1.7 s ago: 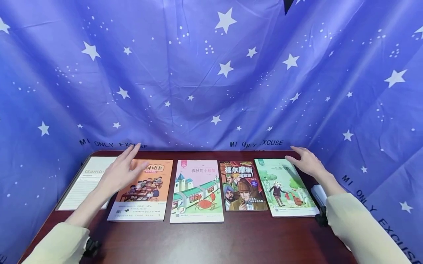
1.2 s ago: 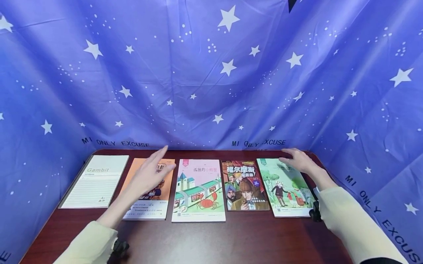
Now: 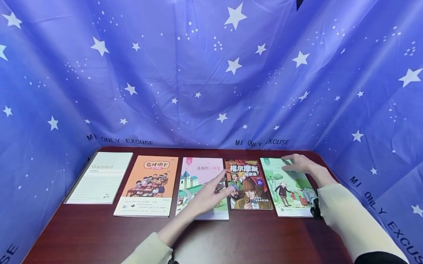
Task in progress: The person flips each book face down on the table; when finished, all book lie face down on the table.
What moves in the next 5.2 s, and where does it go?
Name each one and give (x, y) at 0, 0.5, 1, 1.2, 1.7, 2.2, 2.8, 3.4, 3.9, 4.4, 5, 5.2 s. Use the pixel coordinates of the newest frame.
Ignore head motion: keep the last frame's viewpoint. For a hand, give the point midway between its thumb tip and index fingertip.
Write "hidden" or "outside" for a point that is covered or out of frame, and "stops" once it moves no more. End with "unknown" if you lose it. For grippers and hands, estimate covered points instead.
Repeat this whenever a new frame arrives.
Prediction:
light green illustrated book: (291, 186) (292, 189) (294, 193) (295, 195) (296, 198) (296, 200) (298, 200) (298, 201) (289, 192) (269, 183) (248, 176) (241, 175)
left hand: (233, 178) (258, 200) (269, 213) (275, 218) (276, 219) (274, 218) (275, 217) (277, 216) (263, 204) (246, 192) (217, 178) (207, 173)
right hand: (286, 164) (287, 167) (288, 171) (289, 172) (291, 175) (291, 175) (291, 176) (293, 176) (296, 169) (284, 162) (271, 159) (268, 158)

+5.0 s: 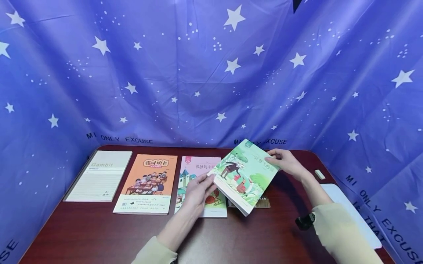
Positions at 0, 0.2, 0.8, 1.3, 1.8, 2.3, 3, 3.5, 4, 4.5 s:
light green illustrated book: (246, 175) (240, 173) (220, 169) (214, 165) (211, 162) (211, 159) (213, 153) (212, 154) (212, 154) (213, 158)
left hand: (215, 176) (206, 171) (185, 161) (176, 154) (173, 152) stops
right hand: (269, 158) (265, 156) (256, 160) (251, 164) (248, 165) (247, 163) (249, 160) (248, 160) (252, 156) (256, 155)

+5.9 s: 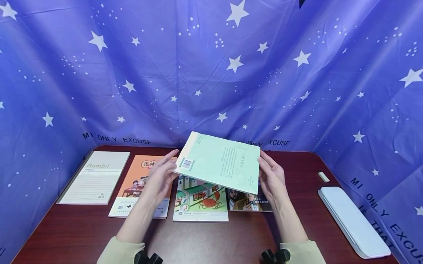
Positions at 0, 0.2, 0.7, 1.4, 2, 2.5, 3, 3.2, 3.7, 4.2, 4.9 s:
light green illustrated book: (219, 162) (219, 162) (221, 164) (222, 167) (226, 173) (231, 178) (242, 183) (249, 185) (265, 187) (282, 186) (288, 186)
left hand: (179, 158) (182, 158) (187, 161) (187, 162) (190, 163) (197, 168) (214, 178) (221, 184) (246, 198) (269, 204) (281, 207)
right hand: (261, 154) (262, 156) (256, 158) (254, 164) (257, 162) (262, 163) (266, 163) (270, 163) (285, 162) (290, 160) (293, 161)

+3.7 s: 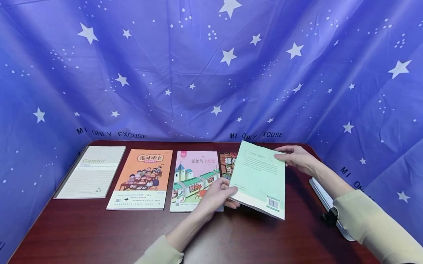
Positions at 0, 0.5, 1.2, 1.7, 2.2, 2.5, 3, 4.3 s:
light green illustrated book: (258, 178) (275, 177) (281, 177) stops
left hand: (240, 189) (263, 194) (274, 197) (274, 197) (279, 201) (279, 202) (272, 194) (231, 189)
right hand: (278, 154) (283, 152) (286, 153) (289, 153) (290, 153) (290, 153) (282, 145) (243, 157)

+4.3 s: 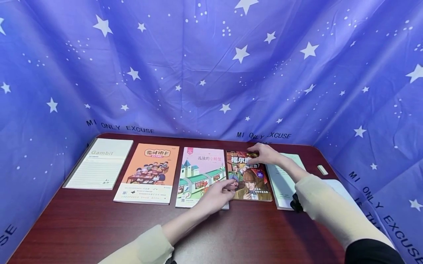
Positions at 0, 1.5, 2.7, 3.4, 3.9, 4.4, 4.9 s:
Sherlock Holmes book: (249, 176) (251, 188) (251, 189) (252, 189) (251, 189) (248, 186) (239, 175)
left hand: (238, 188) (234, 208) (229, 202) (233, 202) (236, 200) (229, 193) (217, 178)
right hand: (250, 156) (252, 170) (253, 172) (253, 172) (253, 171) (254, 162) (255, 151)

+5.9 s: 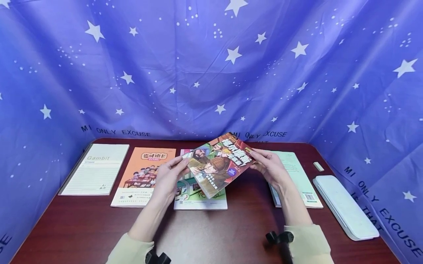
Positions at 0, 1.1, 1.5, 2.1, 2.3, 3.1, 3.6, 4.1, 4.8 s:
Sherlock Holmes book: (219, 164) (214, 157) (214, 153) (214, 149) (214, 150) (215, 155) (216, 157) (217, 155) (221, 155)
left hand: (189, 159) (180, 153) (178, 152) (177, 150) (178, 150) (179, 151) (178, 151) (180, 151) (186, 153)

